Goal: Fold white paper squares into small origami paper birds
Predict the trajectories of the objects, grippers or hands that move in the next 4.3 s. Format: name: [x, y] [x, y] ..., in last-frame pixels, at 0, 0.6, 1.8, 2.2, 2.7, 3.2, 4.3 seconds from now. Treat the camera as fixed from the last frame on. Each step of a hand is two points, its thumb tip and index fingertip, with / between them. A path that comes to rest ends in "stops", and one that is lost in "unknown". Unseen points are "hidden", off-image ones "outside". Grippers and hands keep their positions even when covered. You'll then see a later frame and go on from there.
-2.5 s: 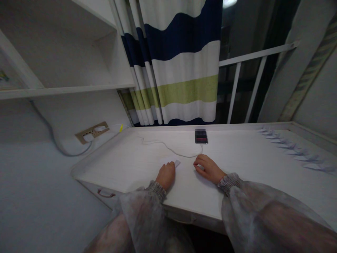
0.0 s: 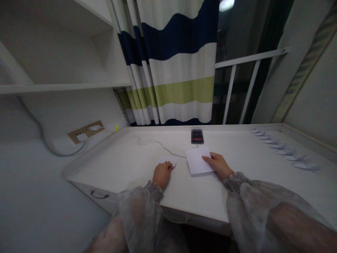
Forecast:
white paper square: [199, 161] [202, 161] [208, 160] [207, 159] [207, 157] [208, 159] [211, 158]
white paper square: [170, 164] [166, 160] [163, 162] stops
left hand: [173, 167]/[173, 166] [165, 157]/[165, 156] [168, 161]/[168, 157] [202, 157]/[201, 157] [201, 154]/[197, 155] [194, 145]/[201, 152] [205, 156]/[199, 149]
right hand: [201, 157]/[201, 158] [205, 158]/[204, 159] [210, 157]/[210, 159] [209, 156]/[209, 158] [208, 156]/[205, 155] [210, 159]/[207, 155] [210, 153]/[212, 157]

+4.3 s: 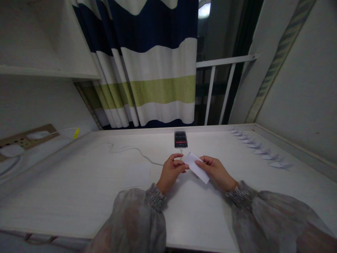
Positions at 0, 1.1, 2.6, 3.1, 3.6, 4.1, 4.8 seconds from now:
white paper square: [196, 167] [196, 168] [200, 175] [201, 175] stops
left hand: [190, 165]/[183, 157] [187, 162]/[184, 160] [191, 166]/[189, 166] stops

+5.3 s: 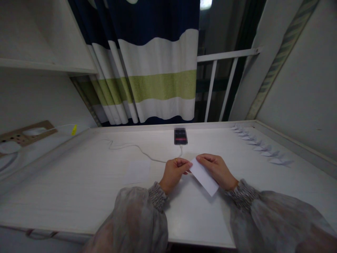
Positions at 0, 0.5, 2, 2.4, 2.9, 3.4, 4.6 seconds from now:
white paper square: [204, 176] [200, 170] [189, 162] [194, 172] [184, 158] [193, 155] [195, 165]
left hand: [193, 164]/[192, 166] [190, 161]/[187, 162] [180, 155]/[179, 156] [190, 162]/[190, 163] [175, 152]/[175, 152] [183, 154]/[182, 154] [191, 160]/[194, 163]
right hand: [197, 158]/[195, 164] [195, 161]/[195, 167] [201, 156]/[202, 162] [192, 162]/[188, 166] [203, 153]/[203, 160] [192, 157]/[192, 156] [199, 162]/[188, 156]

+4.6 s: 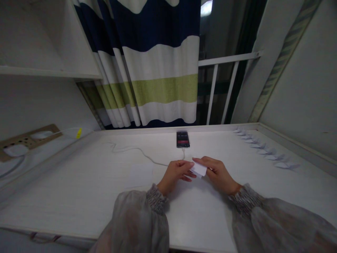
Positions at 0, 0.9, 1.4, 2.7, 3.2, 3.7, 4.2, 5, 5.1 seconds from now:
white paper square: [198, 169] [198, 169] [198, 169] [197, 168] [195, 176] [182, 164] [194, 169] [188, 177] [188, 177]
left hand: [194, 163]/[196, 166] [197, 169]/[195, 169] [196, 168]/[197, 168] [193, 164]/[192, 168] [194, 166]/[192, 168] [179, 157]/[178, 158] [188, 159]/[190, 162] [188, 166]/[189, 167] [187, 166]/[187, 169]
right hand: [201, 166]/[190, 160] [200, 163]/[198, 168] [200, 163]/[199, 167] [199, 160]/[198, 167] [195, 166]/[193, 173] [199, 164]/[202, 172] [196, 162]/[198, 169] [196, 164]/[192, 166] [192, 172]/[190, 161]

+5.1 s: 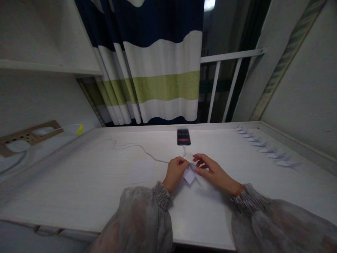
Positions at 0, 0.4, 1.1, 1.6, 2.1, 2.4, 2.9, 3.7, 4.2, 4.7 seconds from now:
left hand: [188, 163]/[189, 166] [193, 164]/[192, 170] [192, 163]/[190, 167] [192, 162]/[192, 167] [194, 163]/[192, 165] [195, 163]/[194, 167] [196, 162]/[194, 166] [197, 164]/[194, 167] [194, 163]/[193, 165] [197, 166]/[195, 167]
right hand: [194, 169]/[192, 159] [198, 165]/[191, 165] [202, 168]/[193, 168] [203, 167]/[194, 167] [200, 164]/[192, 162] [196, 165]/[196, 169] [197, 163]/[198, 168] [197, 165]/[197, 171] [196, 165]/[195, 168] [196, 167]/[196, 172]

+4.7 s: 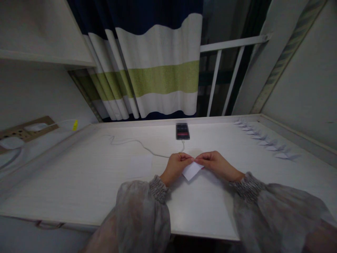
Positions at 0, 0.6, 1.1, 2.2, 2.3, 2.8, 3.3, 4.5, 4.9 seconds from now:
white paper square: [192, 169] [192, 169] [191, 167] [190, 163] [190, 163] [190, 164] [191, 169] [191, 165] [195, 153]
left hand: [195, 159]/[194, 161] [194, 159]/[193, 161] [193, 158]/[191, 160] [190, 155]/[189, 155] [190, 155]/[189, 156] [190, 155]/[190, 156] [194, 160]/[193, 161] [192, 155]/[190, 157] [185, 148]/[185, 153]
right hand: [194, 160]/[194, 166] [196, 159]/[195, 164] [197, 159]/[197, 164] [200, 155]/[199, 158] [200, 155]/[200, 158] [199, 154]/[198, 156] [195, 159]/[196, 165] [197, 154]/[200, 160] [199, 159]/[202, 164]

